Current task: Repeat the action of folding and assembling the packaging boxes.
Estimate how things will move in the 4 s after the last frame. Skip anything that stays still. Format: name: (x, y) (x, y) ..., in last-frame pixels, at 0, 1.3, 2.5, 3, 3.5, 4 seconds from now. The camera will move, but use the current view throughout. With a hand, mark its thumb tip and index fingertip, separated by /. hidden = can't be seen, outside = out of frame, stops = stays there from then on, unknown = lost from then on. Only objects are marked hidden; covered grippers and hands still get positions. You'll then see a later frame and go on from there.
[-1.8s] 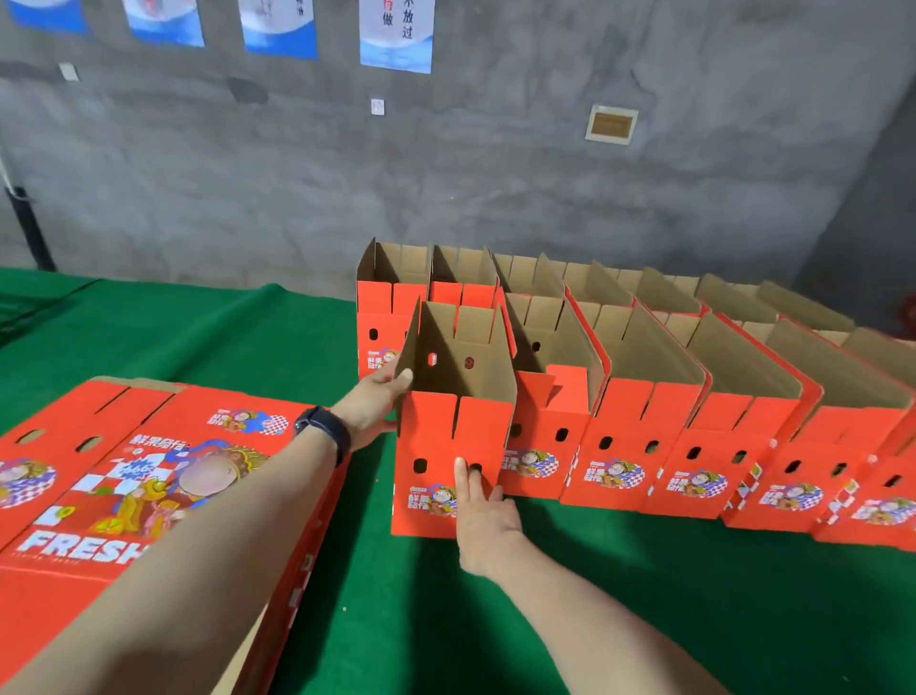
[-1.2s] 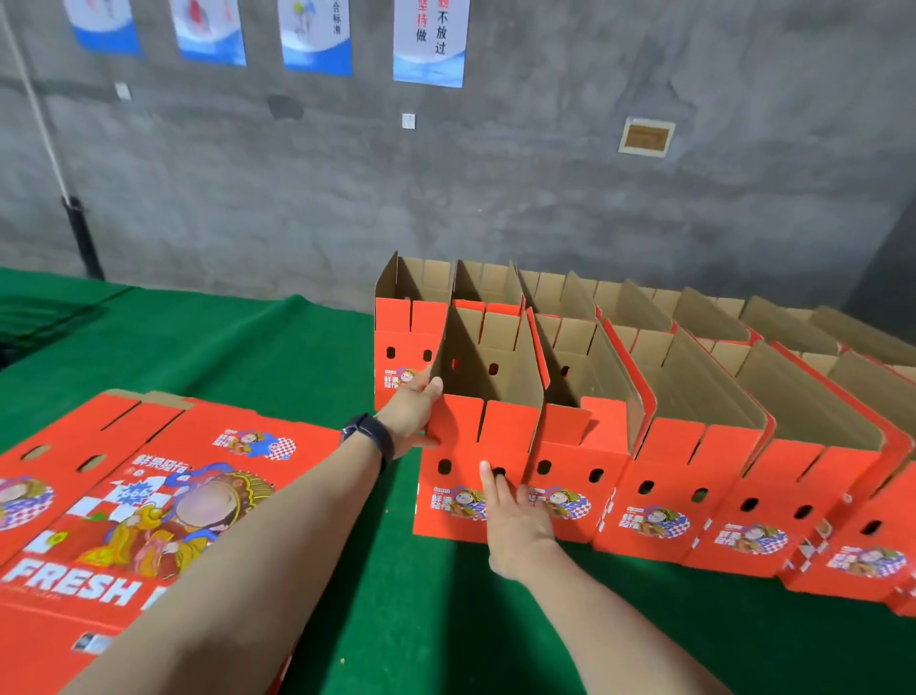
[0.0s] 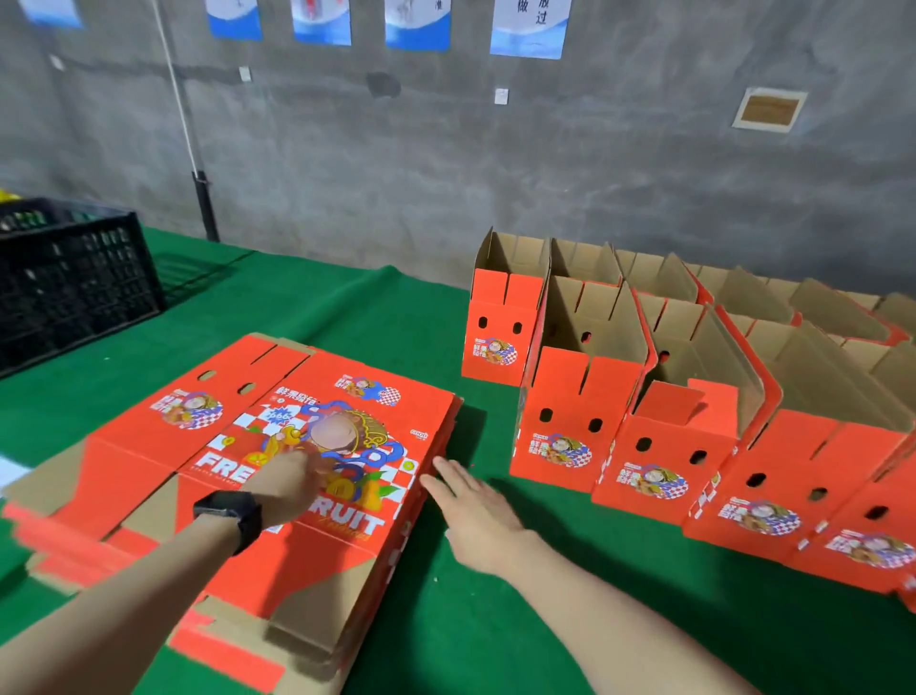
red fruit carton: (250, 459) (454, 437) (780, 673) outside outside outside
left hand: (311, 470)/(329, 465) (432, 321)/(444, 267) (668, 430)/(656, 431) (622, 434)/(590, 423) (539, 397)/(559, 381) (621, 548)/(606, 413)
right hand: (457, 526)/(423, 464) (623, 443)/(633, 429) (866, 541)/(892, 494) outside outside outside

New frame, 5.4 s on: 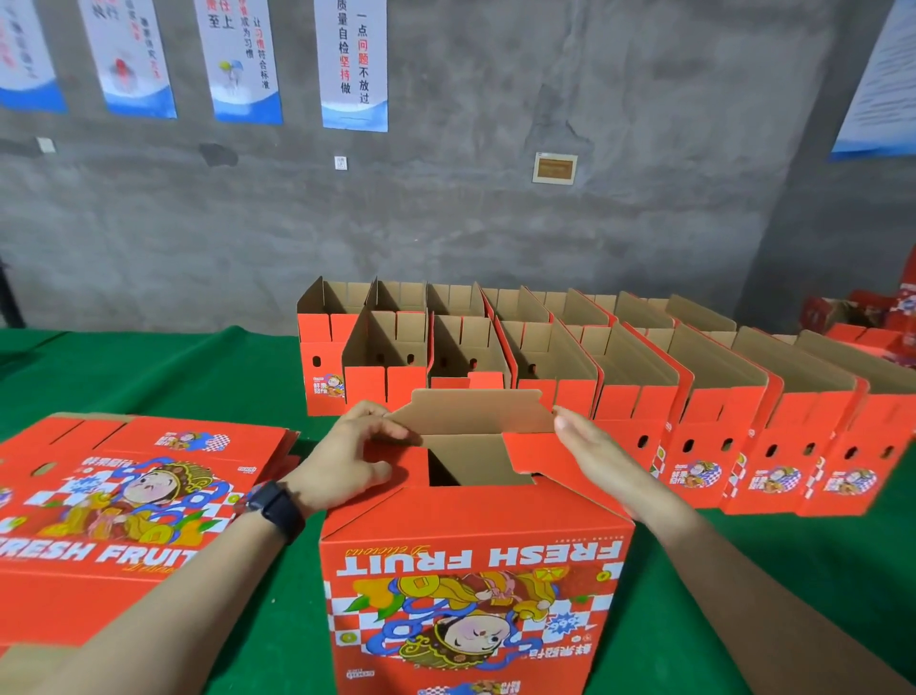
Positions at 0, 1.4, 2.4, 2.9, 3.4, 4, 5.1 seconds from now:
red fruit carton: (475, 545) (456, 588) (454, 591) (449, 538) (427, 582) (446, 540) (349, 497)
left hand: (395, 470)/(409, 441) (415, 499)/(399, 440) (356, 446)/(356, 474) (337, 405)/(340, 476) (295, 510)/(305, 503) (358, 498)/(380, 521) (328, 497)/(316, 472)
right hand: (553, 417)/(547, 403) (508, 512)/(529, 452) unknown

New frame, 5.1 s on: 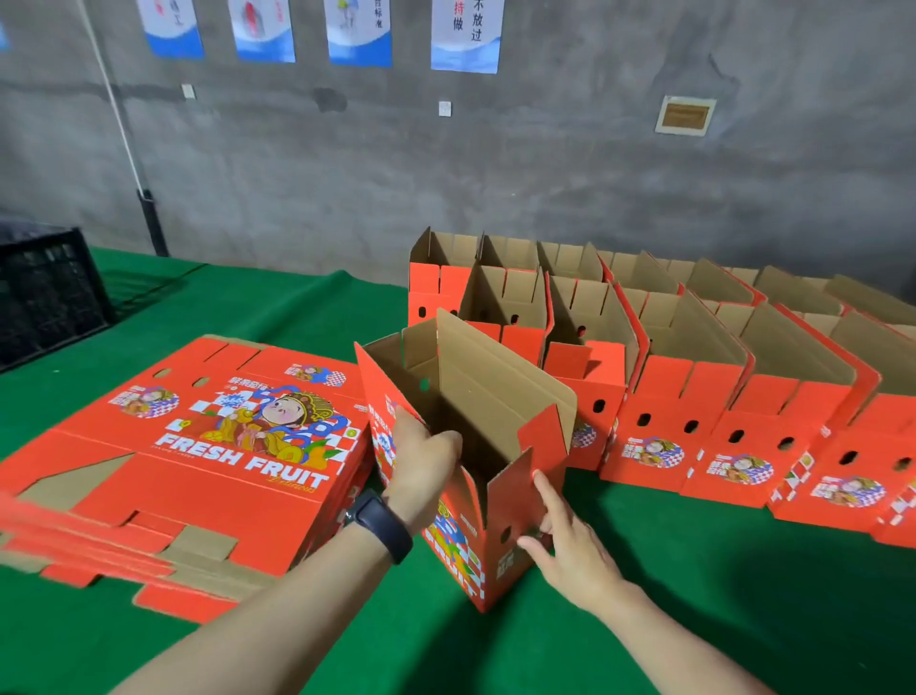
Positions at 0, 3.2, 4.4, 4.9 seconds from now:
red fruit carton: (507, 308) (507, 308) (498, 331) (503, 340)
red fruit carton: (469, 451) (390, 399) hidden hidden
left hand: (455, 449)/(443, 423) (359, 477)/(375, 433) unknown
right hand: (517, 540)/(538, 473) (404, 478)/(385, 416) (494, 327)/(493, 292) (484, 321)/(497, 322)

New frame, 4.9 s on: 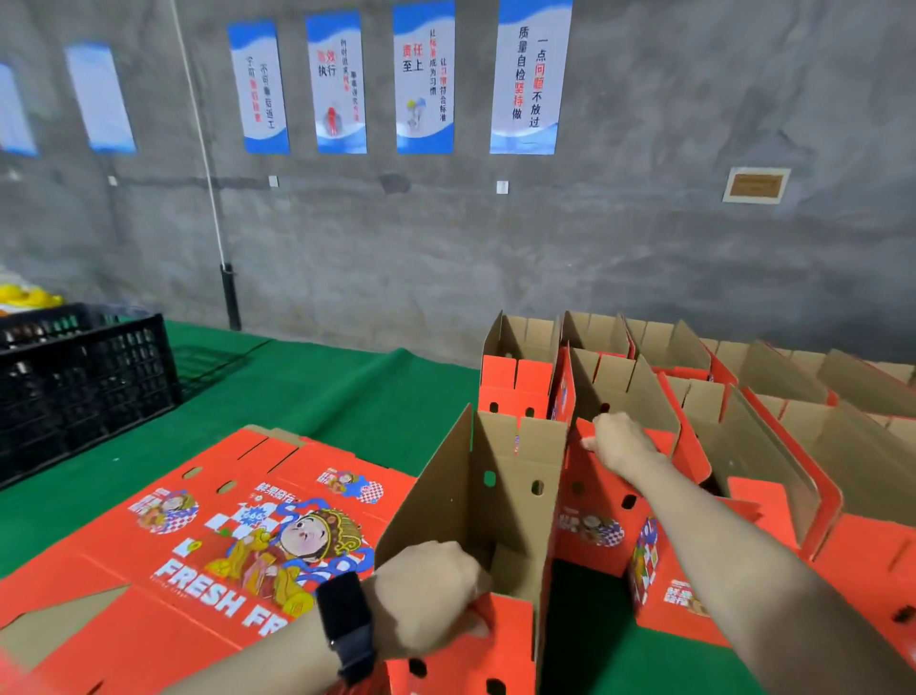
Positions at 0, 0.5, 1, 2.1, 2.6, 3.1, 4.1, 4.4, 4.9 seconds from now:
red fruit carton: (608, 461) (605, 483) (607, 481) (633, 499) stops
red fruit carton: hidden (453, 584) (464, 597) (531, 481) (542, 474) (542, 478) (517, 487) stops
red fruit carton: (215, 559) (215, 559) (215, 559) (215, 559) (215, 559) (215, 559) (215, 559) (144, 649) (66, 551)
right hand: (586, 440)/(601, 440) (580, 458)/(594, 440) (601, 476)/(628, 475) (613, 488)/(619, 462) (618, 511)/(613, 470) (713, 615)/(680, 553) outside/(288, 617) outside/(275, 663) (333, 563)/(307, 528)

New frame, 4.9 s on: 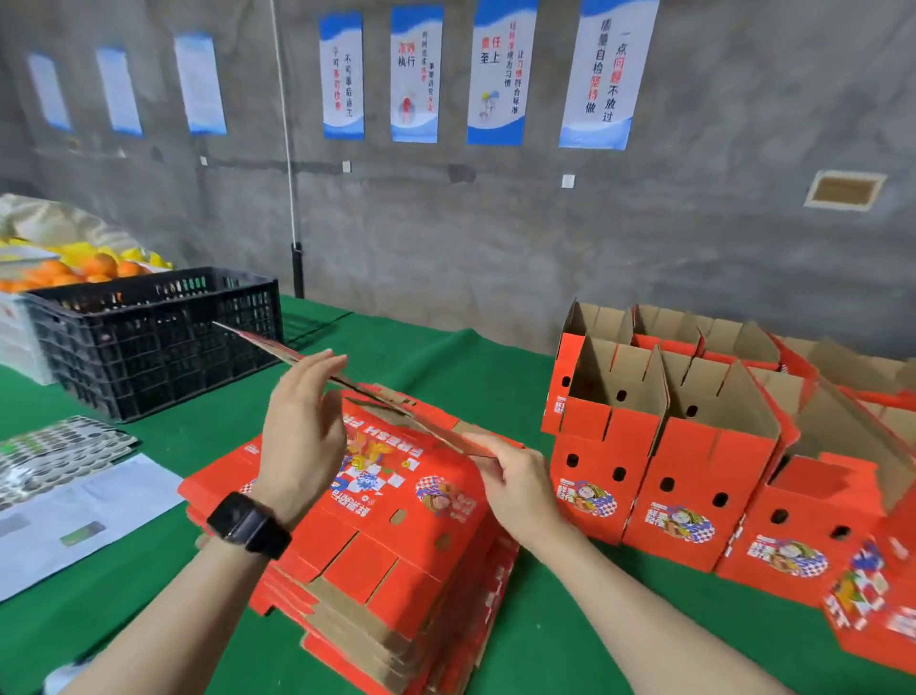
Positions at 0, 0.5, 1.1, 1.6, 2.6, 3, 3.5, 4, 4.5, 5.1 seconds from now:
red fruit carton: (365, 401) (575, 425) (734, 526) (661, 540) (666, 542) (720, 554) (787, 612) (798, 623) (754, 639) (755, 645)
left hand: (326, 401)/(340, 362) (547, 393)/(529, 332) outside (902, 496)/outside (753, 389)/(773, 376) (755, 461)/(747, 467) unknown
right hand: (480, 458)/(461, 432) (766, 442)/(756, 427) outside (879, 529)/(867, 497) outside outside outside outside outside outside

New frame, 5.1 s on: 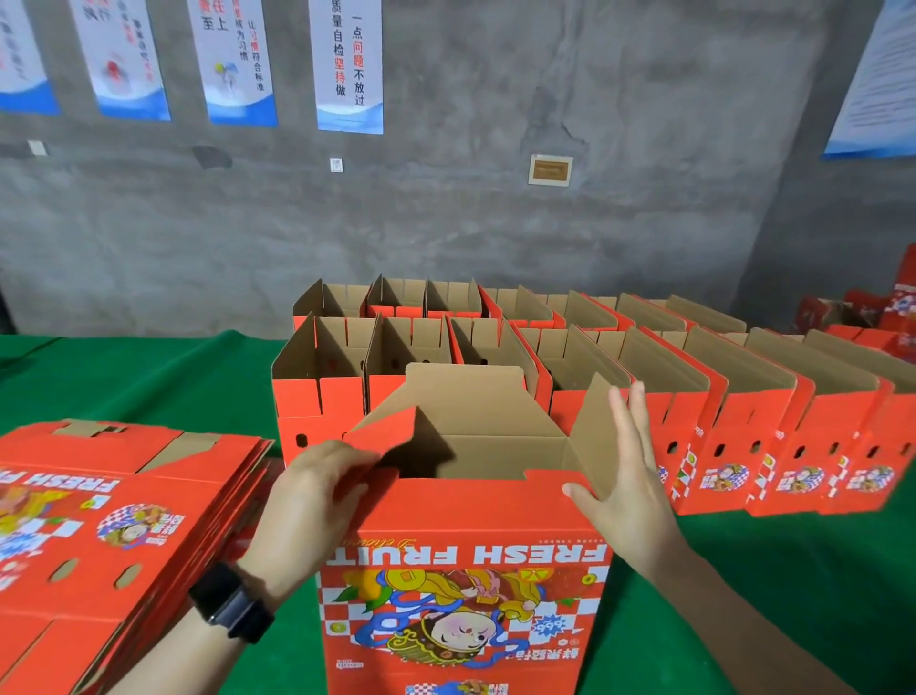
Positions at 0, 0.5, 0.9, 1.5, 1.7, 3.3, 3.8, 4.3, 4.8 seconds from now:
red fruit carton: (461, 542) (461, 538) (461, 562) (463, 569) (462, 572) (459, 576) (494, 546) (502, 553) (596, 539)
left hand: (368, 487)/(382, 437) (383, 470)/(392, 419) (377, 469)/(385, 424) (422, 483)/(396, 414) (423, 490)/(401, 422) (349, 510)/(362, 507) (417, 561)/(397, 527) (459, 453)/(464, 486) (599, 492)/(565, 492)
right hand: (563, 483)/(614, 381) (556, 490)/(549, 439) (581, 417)/(563, 422) (510, 479)/(517, 423) (505, 487)/(515, 426) (606, 534)/(575, 550) outside/(616, 541) (558, 656)/(596, 580) (690, 616)/(731, 523)

